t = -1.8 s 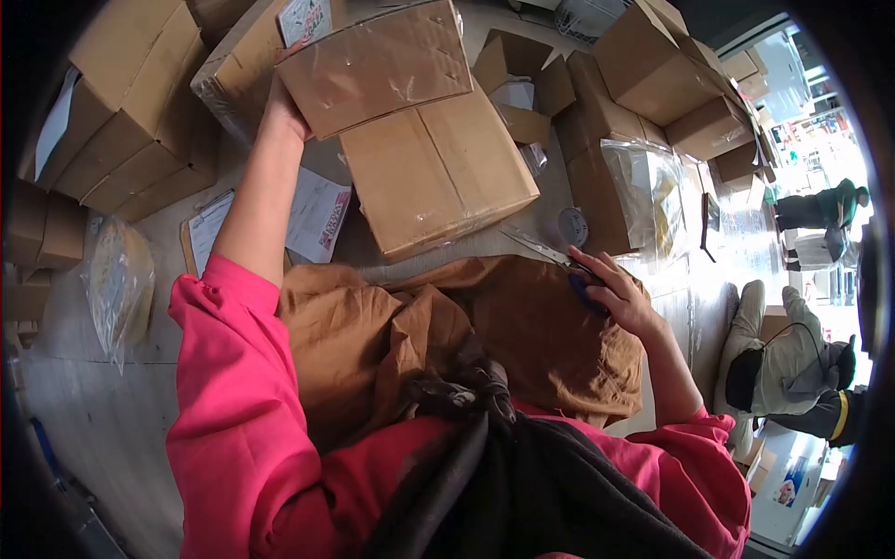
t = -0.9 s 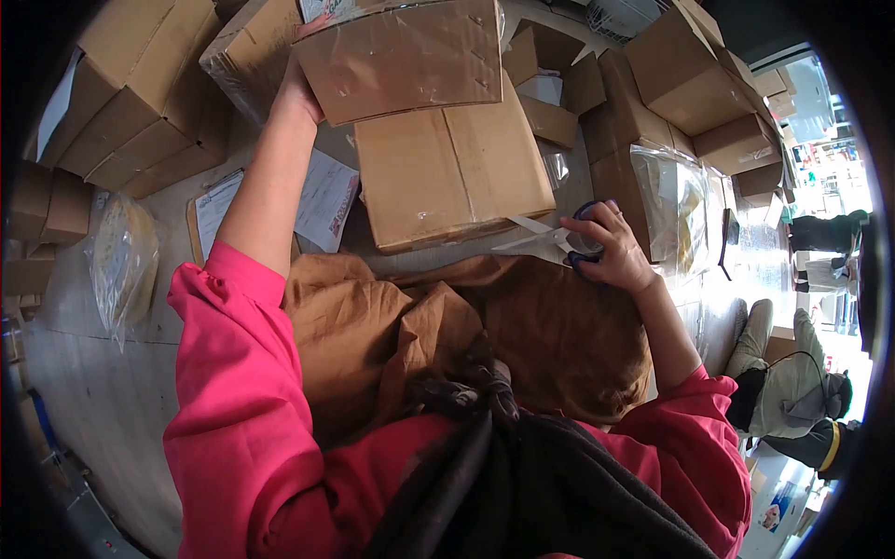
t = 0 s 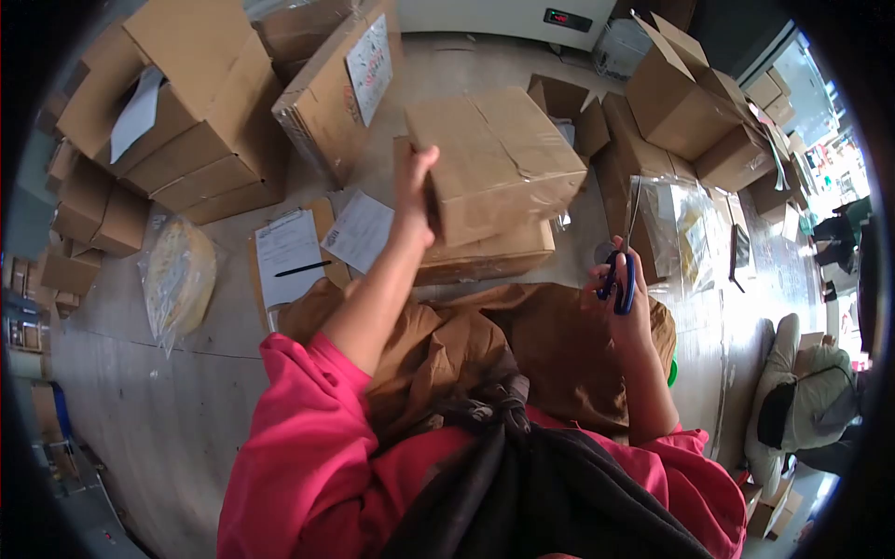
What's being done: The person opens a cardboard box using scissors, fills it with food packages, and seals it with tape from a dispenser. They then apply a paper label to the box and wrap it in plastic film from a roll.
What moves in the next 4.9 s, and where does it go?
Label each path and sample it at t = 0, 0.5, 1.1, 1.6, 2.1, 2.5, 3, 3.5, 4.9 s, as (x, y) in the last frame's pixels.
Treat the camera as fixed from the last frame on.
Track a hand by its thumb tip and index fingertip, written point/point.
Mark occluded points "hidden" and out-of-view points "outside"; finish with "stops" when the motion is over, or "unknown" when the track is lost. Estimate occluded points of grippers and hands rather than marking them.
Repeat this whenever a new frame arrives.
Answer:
small taped cardboard box: (495, 161) (532, 138) (416, 131) stops
larger cardboard box of food: (482, 254) (482, 254) (524, 235) (515, 238) (504, 227) (507, 230) (509, 231) (520, 231) (542, 210)
blue-handled scissors: (624, 254) (584, 200) (646, 249) (540, 280) (502, 252) (480, 238) (489, 226) (483, 218) (602, 164)
left hand: (426, 148)/(442, 148) (445, 172)/(427, 152) (470, 232)/(448, 216) (475, 245)/(474, 240) (478, 248)/(475, 242) (480, 248)/(476, 244) (481, 252)/(474, 244) (481, 253)/(474, 242) (396, 147)/(370, 140)
right hand: (617, 261)/(614, 243) (599, 171)/(592, 174) (624, 245)/(631, 222) (515, 281)/(534, 273) (470, 249)/(508, 254) (453, 230)/(492, 251) (473, 226)/(511, 228) (455, 214)/(482, 210) (597, 185)/(609, 161)

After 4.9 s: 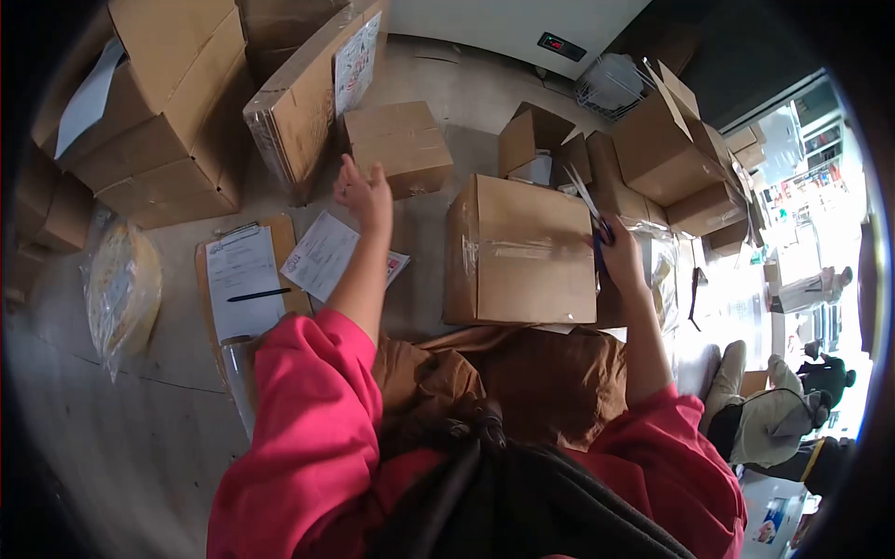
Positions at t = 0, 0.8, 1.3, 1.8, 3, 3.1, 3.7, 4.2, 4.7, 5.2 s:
larger cardboard box of food: (522, 252) (523, 252) (520, 247) (522, 261) (504, 271) (506, 272) stops
blue-handled scissors: (594, 217) (489, 325) (480, 281) (628, 286) (586, 385) (586, 384) (568, 371) (560, 346) (559, 342) (551, 313)
left hand: (375, 168)/(347, 157) (462, 252)/(455, 250) (460, 264)/(457, 265) (409, 226)/(405, 212) (481, 190)/(473, 192) (483, 194)/(475, 195) (481, 194)/(478, 197) stops
right hand: (587, 237)/(601, 214) (476, 312)/(479, 329) (457, 264)/(478, 282) (617, 273)/(618, 275) (602, 394)/(573, 401) (601, 391)/(573, 397) (564, 377)/(554, 370) (549, 354)/(559, 346) (539, 342)/(553, 339) (523, 309)/(542, 307)

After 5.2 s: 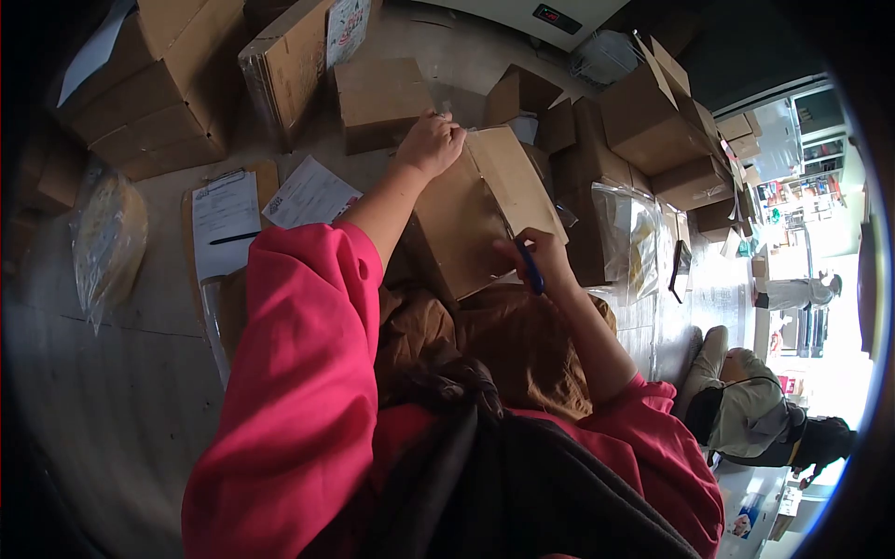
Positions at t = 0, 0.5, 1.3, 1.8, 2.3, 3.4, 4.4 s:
larger cardboard box of food: (487, 212) (480, 209) (492, 209) (495, 197) (505, 204) (502, 197) (464, 183)
blue-handled scissors: (524, 256) (524, 246) (554, 139) (547, 156) (548, 166) (543, 164) (497, 150)
left hand: (454, 136)/(451, 140) (454, 127)/(444, 137) (479, 145)/(480, 139) (509, 257)/(524, 238) (503, 266)/(526, 237) (460, 220)/(458, 204) (442, 217)/(439, 175)
right hand: (496, 249)/(516, 250) (502, 245)/(512, 247) (554, 159)/(572, 150) (539, 168)/(555, 161) (541, 179)/(554, 183) (529, 183)/(548, 183) (497, 182)/(514, 160)

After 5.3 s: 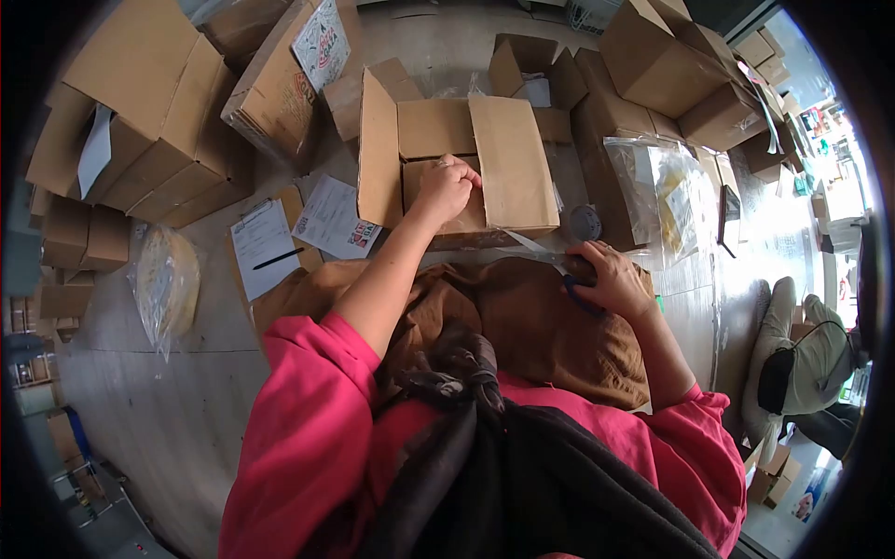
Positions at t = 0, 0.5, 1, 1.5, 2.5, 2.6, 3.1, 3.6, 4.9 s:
larger cardboard box of food: (459, 168) (457, 168) (457, 168) (460, 170) (464, 173) (465, 174) (490, 172) (482, 194) (482, 183)
blue-handled scissors: (558, 261) (569, 268) (545, 251) (543, 267) (544, 265) (578, 292) (671, 287) (576, 312) (576, 312)
clear bag of round golden pastries: hidden hidden hidden hidden hidden hidden (514, 166) (514, 166) (470, 119)
left hand: (461, 182)/(473, 182) (459, 184)/(477, 185) (458, 186)/(477, 186) (462, 186)/(483, 186) (473, 192)/(498, 177) (471, 177)/(492, 144) (507, 187)/(493, 192) (504, 259)/(508, 247) (522, 151)/(533, 151)
right hand: (571, 285)/(574, 251) (583, 292)/(584, 260) (562, 272)/(560, 241) (551, 288)/(555, 262) (550, 275)/(554, 262) (560, 281)/(570, 267) (655, 296)/(652, 282) (590, 329)/(579, 314) (521, 197)/(520, 184)

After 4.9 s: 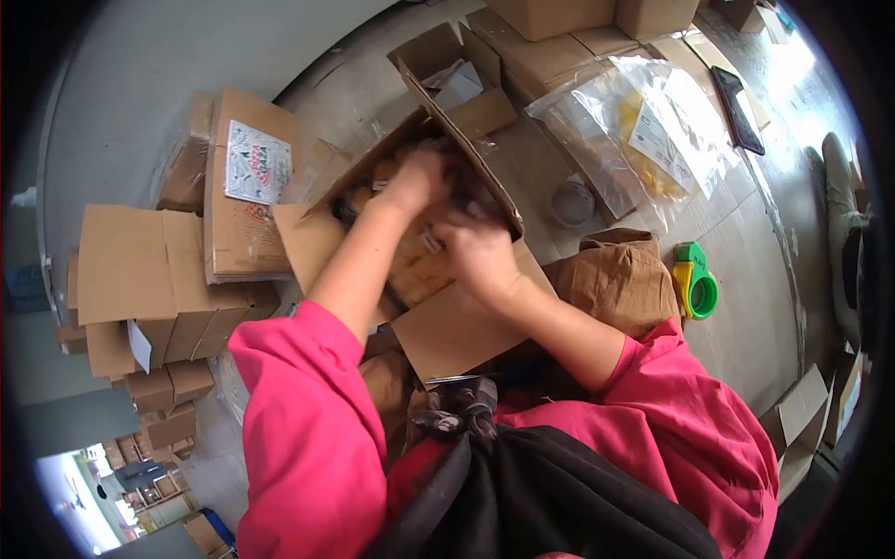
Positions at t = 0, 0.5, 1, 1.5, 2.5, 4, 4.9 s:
clear bag of yellow rolls: (420, 266) (397, 250) (395, 258) (395, 257) (395, 261) (408, 265) (408, 265)
clear bag of round golden pastries: (375, 184) (410, 176) (428, 183) (383, 186) (393, 174) (338, 259) (338, 259)
left hand: (448, 177)/(461, 169) (372, 233)/(402, 224) (443, 186)/(459, 162) (403, 173)/(415, 148) (411, 170)/(421, 146) (326, 197)/(329, 178) (335, 308)/(319, 280)
right hand: (449, 243)/(439, 232) (405, 304)/(406, 296) (409, 313)/(393, 294) (414, 305)/(397, 286) (423, 316)/(405, 290) (425, 230)/(419, 216) (446, 162)/(444, 134)

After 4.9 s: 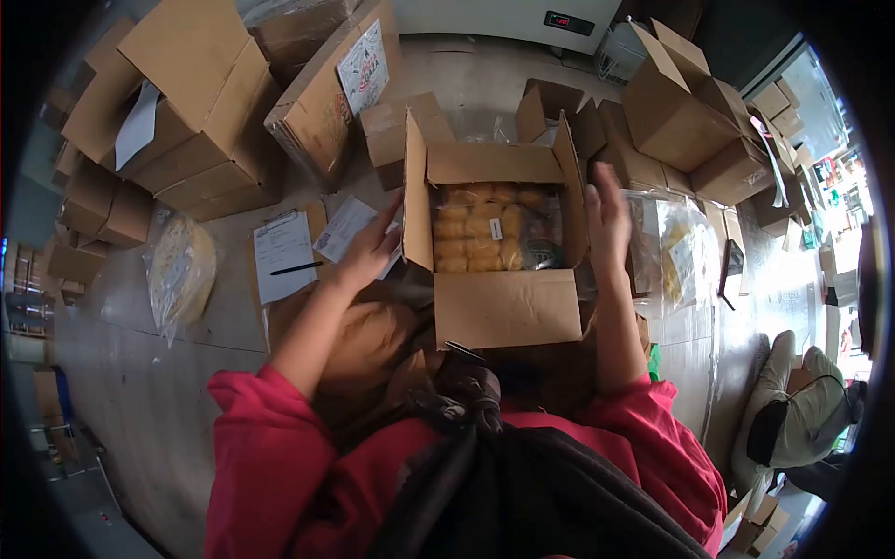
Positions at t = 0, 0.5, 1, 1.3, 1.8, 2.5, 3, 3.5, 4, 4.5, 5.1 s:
larger cardboard box of food: (495, 228) (499, 229) (498, 228) (500, 230) (502, 230) (509, 235) (517, 234) (501, 227) (504, 229) (492, 236) (503, 220)
clear bag of yellow rolls: (481, 238) (482, 241) (493, 240) (493, 237) (480, 238) (518, 250) (518, 250) (518, 250) (518, 250) (518, 250) hidden
left hand: (398, 230)/(396, 198) (397, 207)/(414, 203) (398, 196)/(413, 193) (406, 204)/(417, 189) (410, 214)/(428, 188) (528, 226)/(537, 213) (549, 227)/(565, 199) (486, 210)/(497, 175) (490, 225)/(517, 198) (379, 269)/(389, 253) (445, 241)/(440, 193)
right hand: (596, 188)/(599, 171) (527, 232)/(525, 211) (534, 227)/(545, 214) (529, 235)/(549, 212) (500, 218)/(504, 194) (609, 182)/(596, 172) (605, 202)/(604, 187) (513, 241)/(515, 210) (525, 353)/(506, 314) (541, 297)/(548, 242) (573, 261)/(591, 214)

